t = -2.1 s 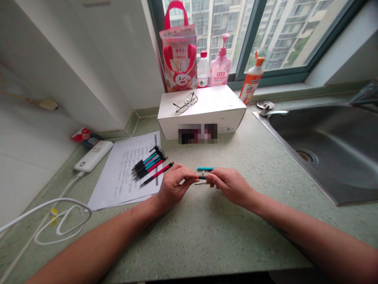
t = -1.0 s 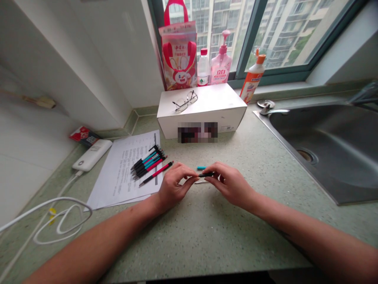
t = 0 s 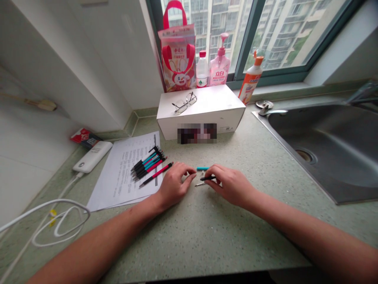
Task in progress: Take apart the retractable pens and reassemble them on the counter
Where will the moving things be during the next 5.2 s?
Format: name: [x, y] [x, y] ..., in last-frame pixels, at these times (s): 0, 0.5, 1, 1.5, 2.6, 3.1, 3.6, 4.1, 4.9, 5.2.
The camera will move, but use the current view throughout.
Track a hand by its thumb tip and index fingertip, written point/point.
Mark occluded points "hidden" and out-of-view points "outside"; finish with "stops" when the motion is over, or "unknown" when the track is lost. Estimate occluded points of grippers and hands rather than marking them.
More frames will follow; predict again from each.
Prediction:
black pen grip section: [208, 178] [207, 177] [202, 179] [206, 178] [203, 176] [202, 177] [210, 194] stops
white ink refill: [200, 185] [200, 185] [200, 185] [200, 185] [200, 185] [200, 185] [207, 182] [211, 175] [216, 158] [216, 166]
left hand: [195, 175]/[195, 175] [198, 179]/[199, 178] [199, 181]/[200, 181] [199, 180]/[200, 179] [198, 179]/[200, 177] [199, 179]/[198, 177] [205, 196]/[204, 194] [200, 180]/[200, 179] [203, 185]/[203, 185] [202, 183]/[201, 184]
right hand: [207, 180]/[207, 180] [206, 178]/[207, 178] [206, 178]/[203, 179] [205, 180]/[204, 178] [205, 179]/[206, 178] [206, 177]/[206, 179] [216, 181]/[215, 180] [219, 175]/[219, 177] [218, 165]/[210, 163] [217, 165]/[211, 166]

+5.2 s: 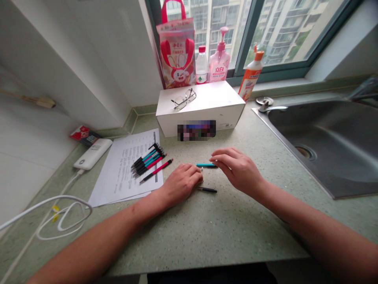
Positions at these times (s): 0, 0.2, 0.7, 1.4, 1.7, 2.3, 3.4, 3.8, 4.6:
white ink refill: [214, 160] [208, 160] [203, 169] [204, 176] [204, 173] [203, 177] [209, 162] [201, 165] [201, 170]
left hand: [202, 180]/[201, 180] [199, 177]/[201, 179] [196, 172]/[200, 170] [200, 178]/[201, 179] [198, 173]/[199, 175] [201, 178]/[199, 179] [197, 172]/[198, 171] [196, 170]/[198, 168] [198, 174]/[201, 172]
right hand: [216, 161]/[210, 163] [217, 162]/[206, 161] [209, 170]/[209, 171] [203, 177]/[206, 176] [208, 172]/[209, 174] [203, 178]/[204, 176] [214, 160]/[211, 160] [211, 168]/[202, 165] [207, 173]/[202, 173]

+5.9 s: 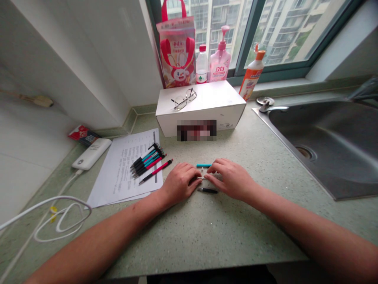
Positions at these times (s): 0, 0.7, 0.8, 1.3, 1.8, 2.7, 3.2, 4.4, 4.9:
teal pen barrel: [204, 166] [205, 166] [205, 167] [205, 166] [203, 167] [215, 156] [215, 154] [207, 164] [213, 158]
white ink refill: [204, 178] [205, 179] [205, 179] [205, 179] [205, 179] [212, 178] [209, 174] [199, 164] [204, 153]
left hand: [201, 180]/[200, 179] [201, 170]/[201, 171] [199, 168]/[200, 168] [197, 166]/[196, 167] [200, 170]/[197, 169] [204, 183]/[203, 182] [196, 172]/[196, 174] [190, 165]/[194, 163] [209, 194]/[208, 182]
right hand: [206, 176]/[210, 176] [209, 166]/[208, 166] [211, 165]/[210, 167] [209, 167]/[206, 167] [208, 169]/[204, 169] [215, 161]/[213, 157] [217, 158]/[211, 154] [214, 165]/[206, 164] [219, 162]/[207, 154]

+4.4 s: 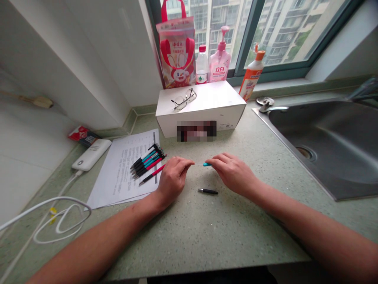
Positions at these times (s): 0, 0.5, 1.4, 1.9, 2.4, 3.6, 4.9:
teal pen barrel: [207, 165] [213, 159] [208, 158] [205, 164] [205, 168] [206, 168] [210, 160]
black pen grip section: [208, 191] [209, 192] [187, 158] [193, 164] [195, 169] [196, 168] [199, 171]
white ink refill: [199, 164] [204, 153] [200, 157] [200, 163] hidden hidden hidden
left hand: [190, 166]/[194, 164] [209, 194]/[208, 183] [184, 162]/[186, 159] [191, 166]/[194, 164] [195, 171]/[199, 170] [194, 169]/[194, 169] [195, 177]/[199, 179]
right hand: [214, 166]/[206, 164] [219, 163]/[206, 154] [222, 165]/[205, 157] [220, 168]/[203, 163] [212, 170]/[203, 169] [212, 170]/[204, 169] [214, 158]/[211, 146]

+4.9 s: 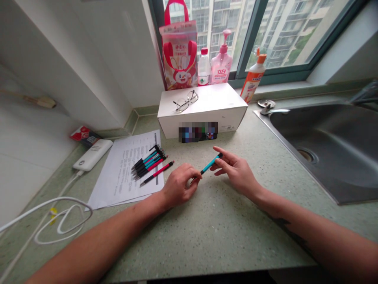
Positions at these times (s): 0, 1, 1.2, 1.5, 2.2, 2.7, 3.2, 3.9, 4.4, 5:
teal pen barrel: [211, 163] [230, 147] [231, 149] [231, 151] [231, 150] [233, 152] [235, 155] stops
black pen grip section: [200, 174] [236, 170] hidden hidden hidden hidden [244, 167] stops
red pen barrel: [159, 172] [159, 172] [159, 172] [159, 173] [158, 174] [197, 168] [205, 173] stops
black pen grip section: [146, 181] [146, 181] [146, 181] [146, 181] [143, 185] hidden hidden [193, 171] stops
left hand: [196, 180]/[200, 182] [195, 175]/[198, 168] [189, 172]/[191, 164] [178, 168]/[182, 165] [168, 164]/[169, 166] [191, 174]/[196, 171] [202, 180]/[203, 175] [196, 172]/[196, 172] stops
right hand: [215, 160]/[212, 148] [229, 150]/[227, 141] [231, 153]/[230, 144] [233, 155]/[232, 146] [236, 154]/[234, 145] [223, 156]/[222, 149] [211, 174]/[207, 175] [211, 170]/[207, 169] [209, 173]/[208, 175] [209, 173]/[208, 175]

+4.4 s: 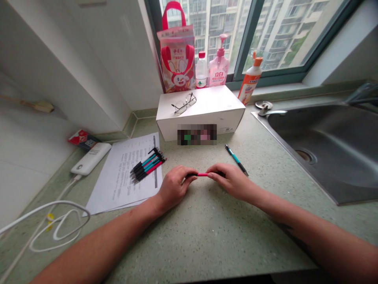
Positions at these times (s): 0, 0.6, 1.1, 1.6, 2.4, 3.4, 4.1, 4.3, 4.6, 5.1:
red pen barrel: [204, 175] [205, 174] [211, 169] [210, 168] [213, 169] [206, 170] [211, 168] stops
black pen grip section: [193, 175] [194, 175] [193, 171] [189, 170] [189, 173] [194, 174] [194, 173] [194, 172] [193, 172] [199, 182]
white ink refill: hidden hidden [200, 170] [199, 170] [200, 171] [202, 172] [212, 173] [218, 165] [212, 175] hidden
left hand: [196, 176]/[197, 175] [196, 177]/[198, 175] [193, 174]/[196, 172] [189, 171]/[191, 171] [190, 173]/[192, 172] [195, 176]/[199, 173] [192, 175]/[198, 174] [192, 175]/[197, 173] [192, 174]/[195, 173] [203, 185]/[201, 183]
right hand: [209, 174]/[207, 177] [209, 175]/[207, 176] [214, 169]/[210, 168] [216, 167]/[212, 168] [218, 169]/[216, 170] [210, 171]/[211, 172] [227, 166]/[222, 168] [231, 161]/[229, 166] [224, 168]/[224, 174] [206, 187]/[208, 182]

